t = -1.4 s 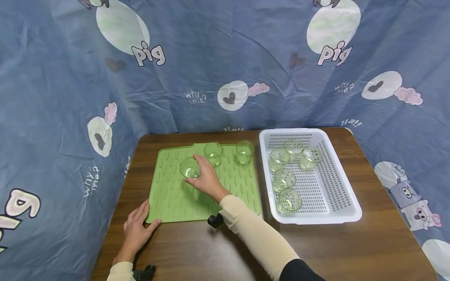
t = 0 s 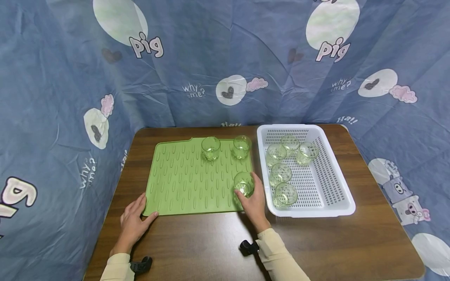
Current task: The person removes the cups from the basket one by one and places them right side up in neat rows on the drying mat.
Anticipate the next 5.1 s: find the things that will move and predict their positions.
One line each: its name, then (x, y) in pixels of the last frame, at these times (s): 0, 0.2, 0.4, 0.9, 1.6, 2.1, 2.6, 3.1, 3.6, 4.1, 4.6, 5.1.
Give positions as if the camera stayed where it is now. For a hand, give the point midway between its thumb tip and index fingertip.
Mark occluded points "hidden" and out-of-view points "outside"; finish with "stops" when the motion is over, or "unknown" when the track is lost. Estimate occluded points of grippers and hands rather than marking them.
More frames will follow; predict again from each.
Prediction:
clear green glass cup: (285, 196) (285, 196) (285, 196) (285, 196) (285, 196) (285, 196) (285, 196) (285, 196) (284, 195) (284, 193) (296, 177) (269, 169)
right hand: (237, 181) (238, 181) (238, 180) (233, 181) (231, 181) (232, 181) (259, 176) (283, 186) (276, 191) (277, 189) (288, 173) (260, 165)

